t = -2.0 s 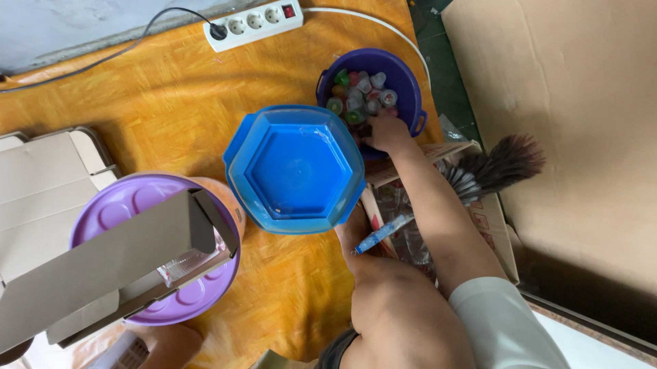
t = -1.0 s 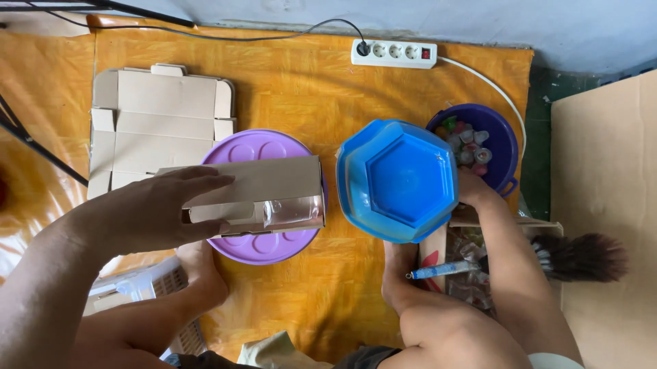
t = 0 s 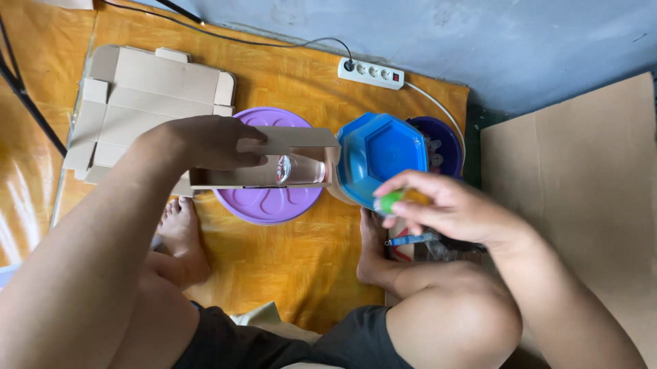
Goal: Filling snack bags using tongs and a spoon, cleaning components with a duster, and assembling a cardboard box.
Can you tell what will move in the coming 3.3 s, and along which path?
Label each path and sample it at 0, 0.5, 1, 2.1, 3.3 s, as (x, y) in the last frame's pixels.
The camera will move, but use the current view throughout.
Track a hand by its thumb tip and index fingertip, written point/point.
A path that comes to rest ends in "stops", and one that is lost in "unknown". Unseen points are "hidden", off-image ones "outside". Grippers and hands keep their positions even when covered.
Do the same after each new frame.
green and orange jelly cups: (401, 200) hidden hidden (307, 147) (307, 147)
left hand: (261, 163)/(266, 143) (265, 166)/(270, 145) (233, 147)/(235, 112) (167, 246)/(170, 251) (190, 236)/(160, 204)
right hand: (395, 207)/(377, 196) (304, 154)/(309, 156) (392, 280)/(389, 240) (412, 280)/(447, 244) (437, 269)/(433, 266)

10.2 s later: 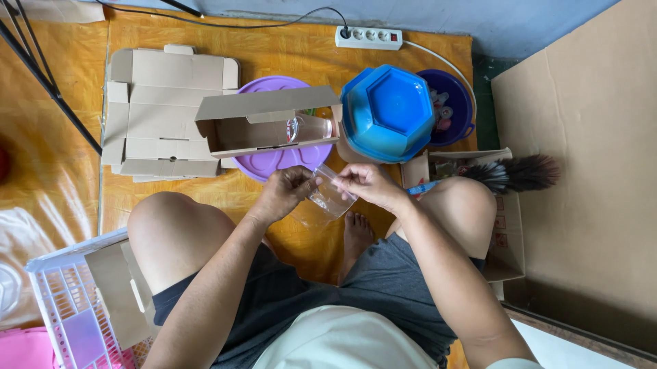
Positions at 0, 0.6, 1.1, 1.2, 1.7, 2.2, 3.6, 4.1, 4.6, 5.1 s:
small clear zip bag: (328, 193) (330, 192) (326, 189) (328, 197) (324, 194) (324, 193) (325, 201) (334, 199) (331, 193) (343, 71)
blue hexagonal lid: (388, 113) (388, 113) (388, 113) (388, 113) (386, 114) (384, 115) (490, 167) stops
metal tongs: hidden hidden hidden hidden hidden hidden (457, 269) (501, 279) (559, 293) (516, 152)
left hand: (322, 182)/(318, 184) (318, 181)/(321, 185) (316, 186)/(318, 182) (312, 185)/(318, 182) (312, 183)/(317, 178) (314, 182)/(318, 175) (316, 190)/(319, 186) (320, 184)/(323, 179) (307, 181)/(308, 190) (321, 54)/(288, 89)
right hand: (336, 180)/(334, 183) (334, 186)/(332, 182) (331, 186)/(330, 180) (336, 180)/(338, 171) (409, 149)/(417, 121) (387, 157)/(403, 132) (502, 205)/(518, 207) (447, 263)/(461, 278) (572, 321)/(565, 320) (545, 192)/(557, 163)

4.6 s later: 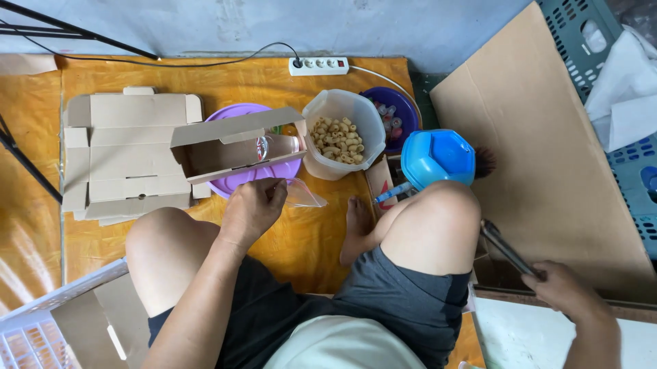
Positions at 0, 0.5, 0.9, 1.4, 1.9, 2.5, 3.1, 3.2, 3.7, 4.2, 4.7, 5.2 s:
small clear zip bag: (304, 195) (300, 84) (322, 64) (329, 79) (334, 85) (336, 87) (346, 88) (351, 91) (339, 85) (341, 88) (336, 86) (335, 89)
metal tongs: (511, 253) (449, 136) (373, 118) (348, 115) (356, 112) (412, 74) (381, 83) (383, 77) (416, 84) (344, 132) (382, 105) (400, 79)
macaroni snack piece: hidden hidden hidden hidden hidden hidden hidden hidden hidden hidden (350, 108) (335, 62)
left hand: (281, 186)/(283, 196) (279, 71)/(255, 102) (308, 49)/(304, 63) (315, 64)/(315, 67) (318, 72)/(317, 77) (318, 73)/(312, 88) (335, 78)/(329, 91) (334, 83)/(333, 90) (322, 70)/(325, 81) (319, 79)/(322, 93) (313, 80)/(310, 93) (314, 82)/(309, 92)
right hand: (526, 276)/(522, 278) (477, 164)/(482, 141) (387, 134)/(387, 120) (366, 128)/(366, 118) (373, 122)/(372, 113) (449, 102)/(446, 81) (411, 107)/(414, 92) (407, 105)/(411, 92) (440, 105)/(443, 95) (374, 136)/(368, 131) (401, 117)/(402, 111) (439, 106)/(436, 85)

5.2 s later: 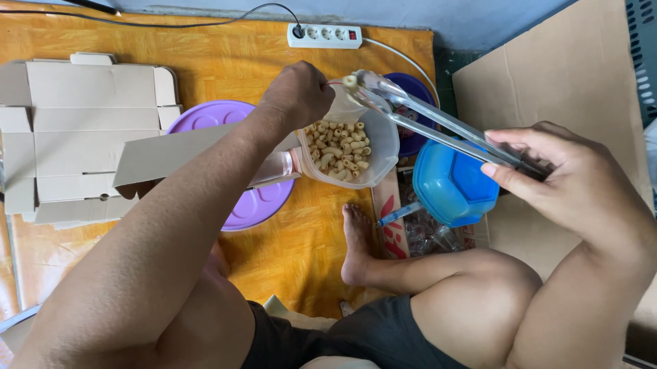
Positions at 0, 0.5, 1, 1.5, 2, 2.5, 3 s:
small clear zip bag: (346, 103) (351, 102) (348, 96) (344, 99) (344, 104) (357, 87) (352, 101)
metal tongs: (441, 125) (423, 125) (357, 130) (407, 118) (441, 135) (418, 130) (362, 154)
left hand: (319, 90)/(310, 104) (320, 85)/(318, 102) (316, 87)/(312, 105) (313, 90)/(305, 103) (318, 91)/(319, 111) (326, 79)/(325, 102) (326, 90)/(322, 108)
right hand: (490, 171)/(490, 136) (442, 147)/(447, 134) (374, 141)/(385, 143) (432, 138)/(432, 133) (487, 177)/(484, 144) (446, 156)/(444, 142) (392, 162)/(388, 151)

